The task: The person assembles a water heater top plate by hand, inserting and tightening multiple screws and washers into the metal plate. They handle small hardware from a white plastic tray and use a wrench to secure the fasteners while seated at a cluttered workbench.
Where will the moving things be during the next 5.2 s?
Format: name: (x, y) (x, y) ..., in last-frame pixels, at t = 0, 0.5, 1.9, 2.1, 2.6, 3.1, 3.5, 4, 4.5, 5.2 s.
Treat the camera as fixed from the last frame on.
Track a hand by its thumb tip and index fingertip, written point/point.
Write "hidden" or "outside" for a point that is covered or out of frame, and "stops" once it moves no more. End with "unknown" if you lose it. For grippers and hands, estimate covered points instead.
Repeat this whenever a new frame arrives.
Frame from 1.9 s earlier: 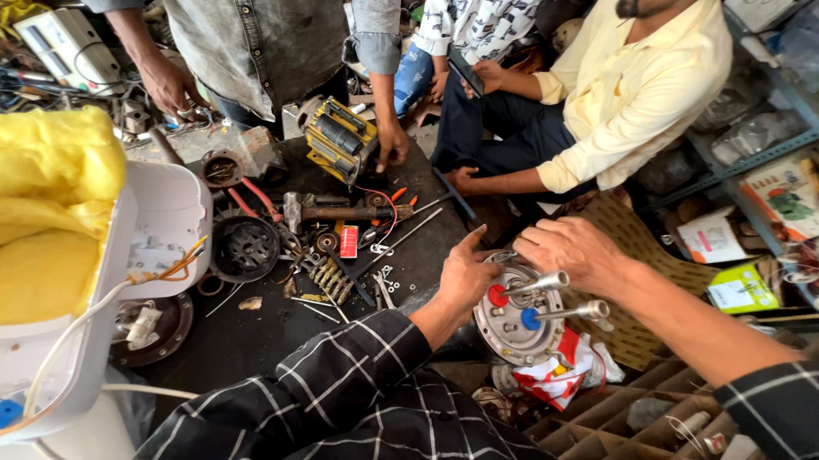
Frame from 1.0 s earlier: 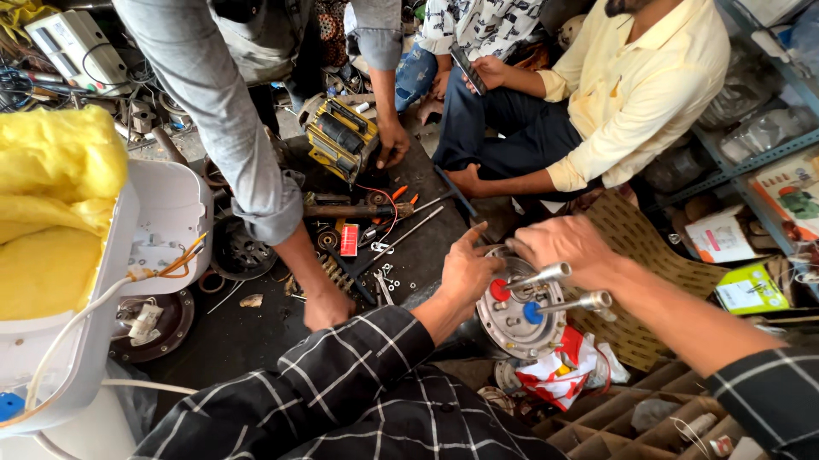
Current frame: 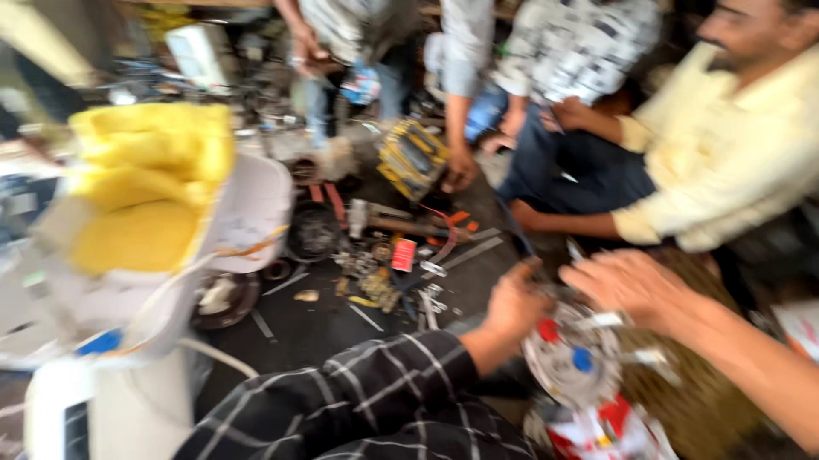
water heater tank with round metal top plate: (567, 355) hidden (542, 321) (533, 330) (530, 329) (531, 326) (538, 329) (548, 330) (549, 328) (558, 326)
small steel wrench: hidden hidden hidden (516, 266) (513, 265) hidden hidden hidden hidden (533, 265)
left hand: (551, 304)/(538, 264) (525, 281)/(516, 252) (528, 282)/(513, 248) (519, 281)/(510, 250) (519, 278)/(506, 246) (520, 279)/(506, 245) (524, 280)/(509, 245) (533, 278)/(516, 243) stops
right hand: (590, 307)/(569, 276) (533, 262)/(525, 241) (565, 277)/(552, 258) (536, 268)/(548, 267) (528, 273)/(545, 263) (539, 276)/(558, 269) (544, 271)/(555, 266) (556, 272)/(563, 264) (556, 265)/(557, 259) (556, 260)/(565, 262)

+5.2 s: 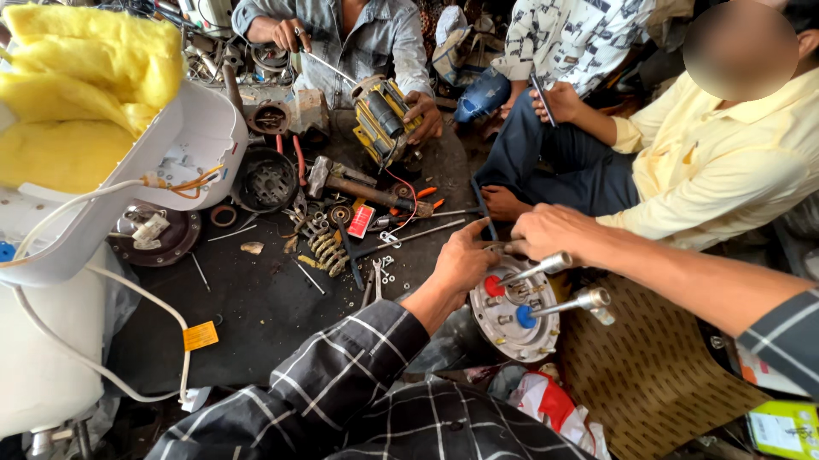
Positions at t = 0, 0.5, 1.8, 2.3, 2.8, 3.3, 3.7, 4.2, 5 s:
water heater tank with round metal top plate: (505, 313) (514, 312) (504, 315) (507, 317) (452, 318) (321, 335) (295, 337) (288, 323) (244, 331)
small steel wrench: (496, 247) hidden hidden hidden hidden (377, 294) stops
left hand: (496, 259)/(486, 219) (504, 257)/(493, 217) (498, 262)/(491, 219) (500, 259)/(489, 217) (433, 270)/(424, 219) (283, 292)/(266, 235) (281, 290)/(270, 238) (278, 264)/(254, 220) (250, 282)/(223, 214)
right hand: (520, 245)/(529, 249) (526, 253)/(537, 246) (530, 255)/(528, 247) (525, 258)/(526, 248) (491, 243)/(496, 239) (402, 342)/(383, 315) (364, 353)/(358, 318) (362, 328)/(357, 304) (210, 161)/(197, 159)

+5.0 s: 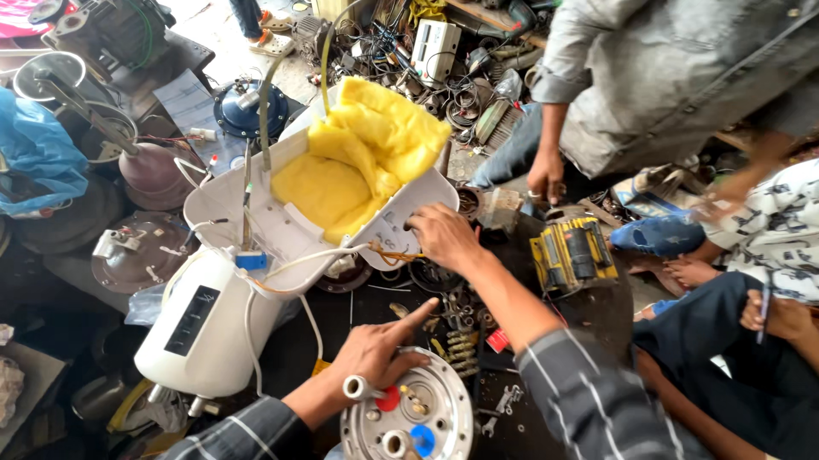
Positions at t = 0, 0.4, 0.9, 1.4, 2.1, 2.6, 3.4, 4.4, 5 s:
water heater tank with round metal top plate: (407, 411) (401, 398) (396, 399) (406, 429) (457, 445) (451, 433) (455, 443) (464, 448) (465, 447)
left hand: (425, 365)/(430, 297) (422, 365)/(429, 295) (416, 358)/(422, 284) (426, 363)/(429, 281) (474, 385)/(449, 294) (484, 374)/(440, 302) (483, 385)/(432, 308) (491, 391)/(438, 308) (493, 394)/(437, 307)
right hand: (420, 230)/(410, 224) (411, 225)/(388, 203) (388, 227)/(378, 218) (415, 245)/(413, 236) (481, 374)/(473, 349) (492, 382)/(465, 341) (489, 382)/(459, 345) (490, 379)/(469, 363) (481, 379)/(466, 365)

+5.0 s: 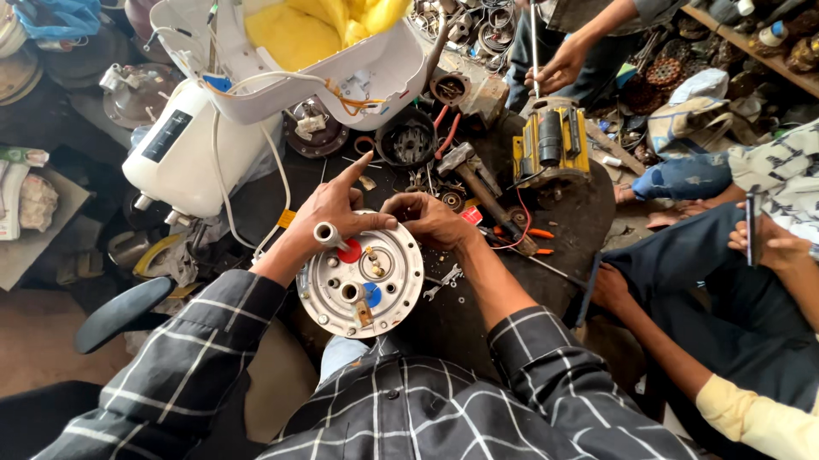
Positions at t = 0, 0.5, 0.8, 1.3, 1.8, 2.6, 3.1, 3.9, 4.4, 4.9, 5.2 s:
water heater tank with round metal top plate: (360, 276) (359, 273) (357, 269) (339, 253) (337, 252) (340, 252) (340, 250) (340, 248) (341, 250) (341, 257) (334, 265)
left hand: (392, 230)/(364, 153) (389, 226)/(362, 150) (387, 221)/(360, 147) (366, 196)/(335, 130) (359, 197)/(331, 135) (369, 202)/(334, 131) (365, 200)/(334, 134) (367, 197)/(336, 130) (362, 201)/(331, 138) (369, 206)/(334, 135) (358, 210)/(320, 144)
right hand: (396, 230)/(386, 217) (399, 217)/(384, 214) (404, 215)/(388, 209) (376, 193)/(362, 188) (372, 200)/(362, 189) (380, 201)/(367, 192) (380, 195)/(368, 190) (376, 200)/(366, 191) (381, 198)/(371, 193) (402, 216)/(394, 206) (423, 283)/(423, 267)

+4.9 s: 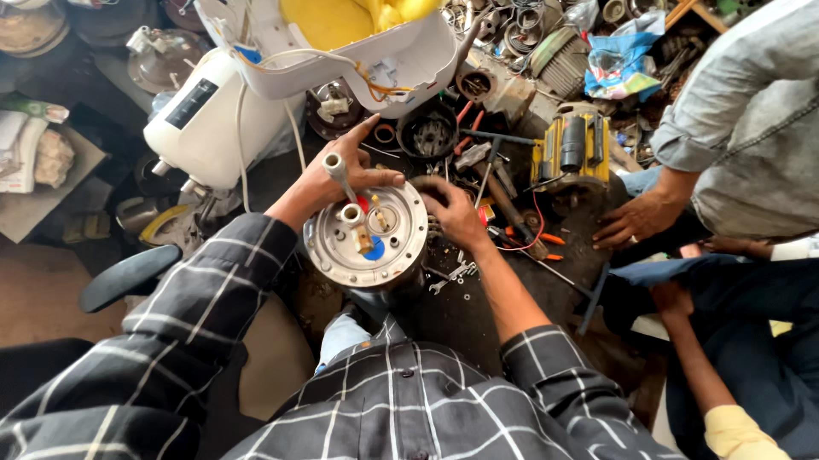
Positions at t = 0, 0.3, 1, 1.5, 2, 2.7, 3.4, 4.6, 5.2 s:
water heater tank with round metal top plate: (366, 235) (358, 242) (345, 226) (378, 220) (381, 238) (376, 251) (375, 251) (380, 249) (394, 250)
small steel wrench: (439, 273) (446, 270) (462, 263) (475, 257) (442, 234) hidden hidden hidden hidden
left hand: (400, 186)/(370, 116) (388, 190)/(356, 123) (363, 164)/(324, 109) (394, 166)/(353, 120) (343, 178)/(342, 129) (372, 226)/(344, 154) (373, 228)/(340, 149) (381, 227)/(342, 142) (404, 228)/(358, 144)
right hand: (426, 203)/(418, 193) (435, 273)/(437, 258) (440, 275)/(439, 265) (482, 261)/(478, 252) (454, 242)/(447, 228) (441, 273)/(429, 255) (433, 267)/(415, 258) (440, 275)/(442, 264) (462, 266)/(466, 261)

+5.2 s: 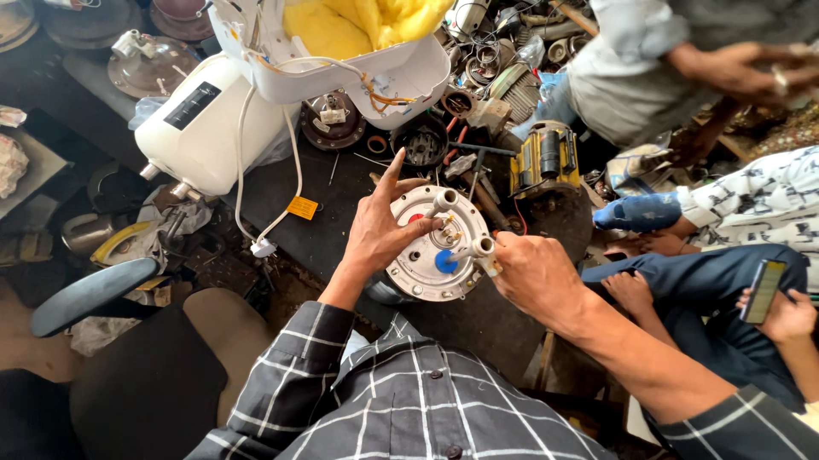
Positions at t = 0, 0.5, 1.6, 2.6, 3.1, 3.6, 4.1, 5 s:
water heater tank with round metal top plate: (433, 245) (441, 244) (440, 249) (468, 252) (476, 247) (482, 247) stops
left hand: (444, 224)/(399, 145) (457, 224)/(411, 145) (457, 227)/(411, 145) (494, 230)/(454, 150) (502, 224)/(463, 147) stops
right hand: (493, 261)/(497, 256) (480, 268)/(511, 254) (508, 266)/(515, 260) (524, 266)/(534, 267) (535, 266)/(547, 258) (539, 259)/(549, 252) (534, 266)/(540, 247) (543, 266)/(530, 251)

